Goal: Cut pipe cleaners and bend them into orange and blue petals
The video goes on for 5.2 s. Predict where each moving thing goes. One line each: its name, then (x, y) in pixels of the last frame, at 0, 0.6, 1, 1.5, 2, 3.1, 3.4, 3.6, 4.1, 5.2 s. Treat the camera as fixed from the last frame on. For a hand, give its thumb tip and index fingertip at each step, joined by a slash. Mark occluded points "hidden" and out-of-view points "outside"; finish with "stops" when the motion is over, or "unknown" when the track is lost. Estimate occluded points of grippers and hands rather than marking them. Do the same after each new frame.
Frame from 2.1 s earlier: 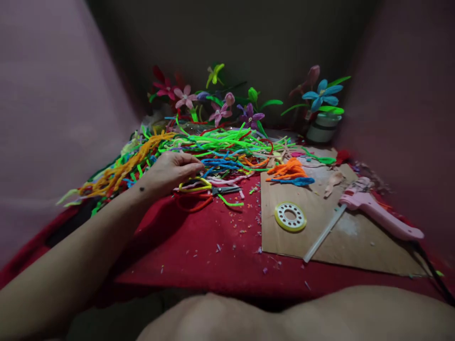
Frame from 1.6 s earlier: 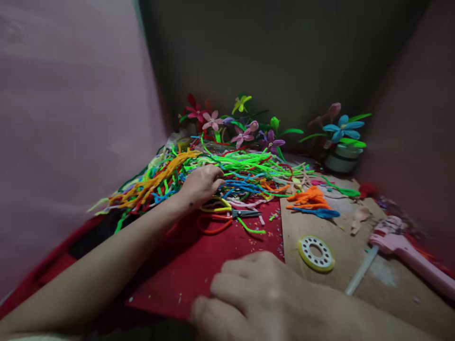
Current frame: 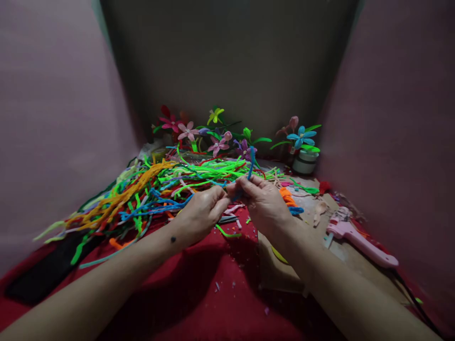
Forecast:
blue pipe cleaner: (250, 173) (254, 201) (244, 190) (258, 180) (253, 186) (249, 186) stops
scissors with red and yellow handles: (225, 220) (225, 220) (225, 220) (225, 220) (225, 220) (225, 220) (225, 220) (225, 220) (225, 220) (198, 196)
dark green pipe cleaner: hidden hidden hidden hidden (178, 246) (192, 242) (183, 239) hidden hidden hidden
left hand: (232, 198)/(226, 210) (234, 216)/(227, 230) (221, 211)/(218, 214) (223, 204)/(219, 218) (226, 210)/(222, 222) (229, 211)/(223, 227) (213, 201)/(213, 210) (206, 215)/(203, 211) (188, 196)/(189, 197) (198, 204)/(199, 208)
right hand: (239, 177)/(238, 181) (273, 165)/(274, 168) (245, 188)/(247, 184) (260, 173)/(264, 176) (236, 193)/(242, 199) (230, 205)/(232, 205) (236, 199)/(239, 201) (239, 197)/(244, 199) (241, 196)/(246, 198) (246, 193)/(248, 194)

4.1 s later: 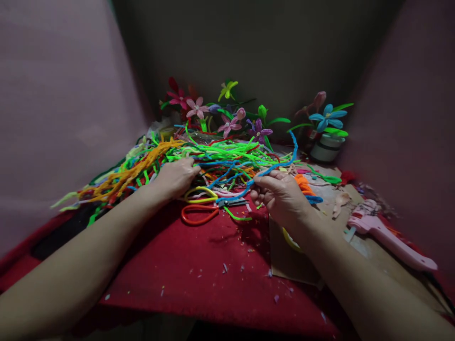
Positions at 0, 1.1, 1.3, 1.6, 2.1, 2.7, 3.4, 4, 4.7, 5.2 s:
blue pipe cleaner: (266, 173) (265, 171) (264, 172) (261, 175) (263, 176) (299, 168) (297, 164) (276, 165) (253, 168) (252, 176)
scissors with red and yellow handles: (212, 205) (207, 176) (205, 173) (205, 186) (209, 191) (217, 187) (221, 192) (218, 177) (219, 182) (219, 182)
left hand: (196, 176)/(197, 178) (206, 185)/(207, 189) (206, 186)/(196, 190) (210, 201)/(209, 195) (202, 195)/(206, 186) (221, 197)/(220, 192) (221, 201)/(225, 199) (236, 197)/(228, 173) (239, 202)/(236, 185) (236, 197)/(235, 184)
right hand: (254, 179)/(260, 181) (261, 175)/(263, 177) (256, 180)/(260, 180) (251, 183)/(255, 181) (255, 179)/(258, 178) (258, 171)/(259, 170) (255, 173)/(259, 171) (238, 193)/(237, 189) (236, 196)/(234, 188) (235, 199)/(236, 190)

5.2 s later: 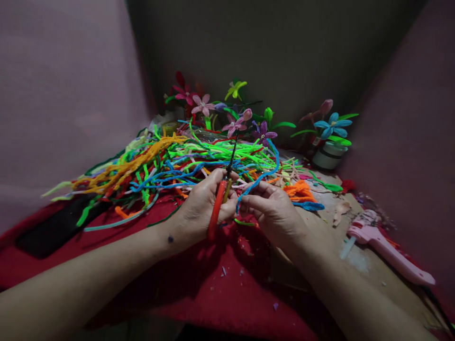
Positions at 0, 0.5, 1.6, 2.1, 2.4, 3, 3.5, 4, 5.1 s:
blue pipe cleaner: (259, 178) (260, 177) (264, 183) (268, 180) (269, 180) (285, 177) (285, 176) (273, 177) (273, 177)
scissors with red and yellow handles: (225, 182) (227, 185) (228, 185) (221, 194) (221, 206) stops
left hand: (242, 198)/(241, 184) (240, 199)/(239, 184) (241, 198)/(241, 180) (223, 204)/(233, 190) (241, 187)/(246, 181) (215, 164)/(219, 162) (213, 164)/(213, 160) (217, 169)/(221, 167) (218, 207)/(217, 203)
right hand: (240, 200)/(242, 191) (239, 203)/(240, 197) (241, 200)/(244, 194) (260, 184)/(262, 184) (260, 183)/(264, 184) (268, 170)/(258, 176) (268, 169)/(263, 180) (247, 185)/(247, 184) (261, 178)/(261, 180)

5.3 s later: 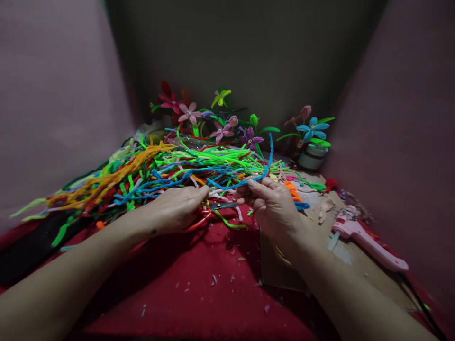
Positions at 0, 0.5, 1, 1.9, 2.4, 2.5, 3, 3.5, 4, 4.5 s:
blue pipe cleaner: (260, 178) (273, 169) (270, 170) (269, 169) (269, 168) (269, 168) (267, 172) (265, 169) stops
scissors with red and yellow handles: (209, 208) (205, 188) (211, 197) (212, 197) (214, 198) (214, 198) stops
left hand: (205, 209)/(203, 205) (198, 201)/(194, 194) (206, 210)/(203, 203) (208, 209)/(202, 203) (206, 211)/(204, 204) (206, 210)/(205, 205) (205, 209)/(207, 203) (205, 212)/(209, 203) (210, 215)/(212, 206) (204, 216)/(209, 205)
right hand: (248, 180)/(249, 186) (252, 177)/(250, 183) (251, 178)/(250, 180) (250, 180)/(248, 180) (249, 179)/(248, 178) (248, 180)/(247, 181) (247, 181)/(246, 181) (245, 185)/(243, 183) stops

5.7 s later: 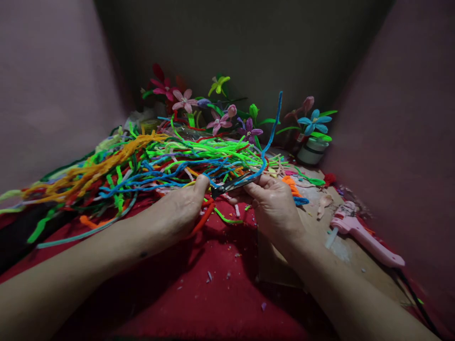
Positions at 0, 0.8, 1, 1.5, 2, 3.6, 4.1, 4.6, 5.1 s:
blue pipe cleaner: (264, 162) (263, 161) (260, 157) (244, 137) (248, 139) (261, 169) (265, 166) (261, 170) (260, 171)
scissors with red and yellow handles: (213, 195) (192, 162) (196, 163) (210, 180) (211, 179) (209, 175) (211, 190) (212, 192) (214, 193)
left hand: (200, 210)/(209, 197) (210, 179)/(198, 177) (217, 181)/(204, 180) (231, 209)/(213, 190) (227, 208)/(216, 204) (196, 199)/(203, 160) (203, 204)/(213, 193) (207, 205)/(215, 192) (203, 205)/(219, 192)
right hand: (240, 180)/(237, 176) (242, 179)/(244, 180) (237, 182)/(240, 182) (225, 196)/(226, 199) (230, 189)/(228, 192) (244, 176)/(245, 182) (248, 174)/(243, 173) stops

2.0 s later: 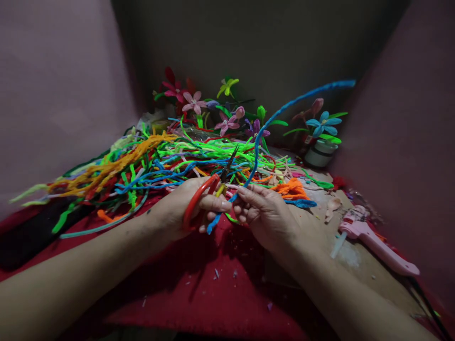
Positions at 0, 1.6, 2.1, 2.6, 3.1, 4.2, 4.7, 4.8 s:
blue pipe cleaner: (257, 140) (269, 169) (274, 167) (270, 171) stops
scissors with red and yellow handles: (220, 178) (218, 175) (218, 190) (219, 191) (222, 192) (222, 194) stops
left hand: (235, 207)/(224, 203) (205, 197)/(213, 160) (211, 203)/(221, 192) (215, 204)/(222, 192) (211, 204)/(226, 191) (220, 203)/(229, 196) stops
right hand: (238, 189)/(236, 192) (252, 177)/(253, 182) (256, 174)/(251, 173) (255, 175)/(252, 176) (255, 175)/(252, 175) (253, 179)/(253, 175) stops

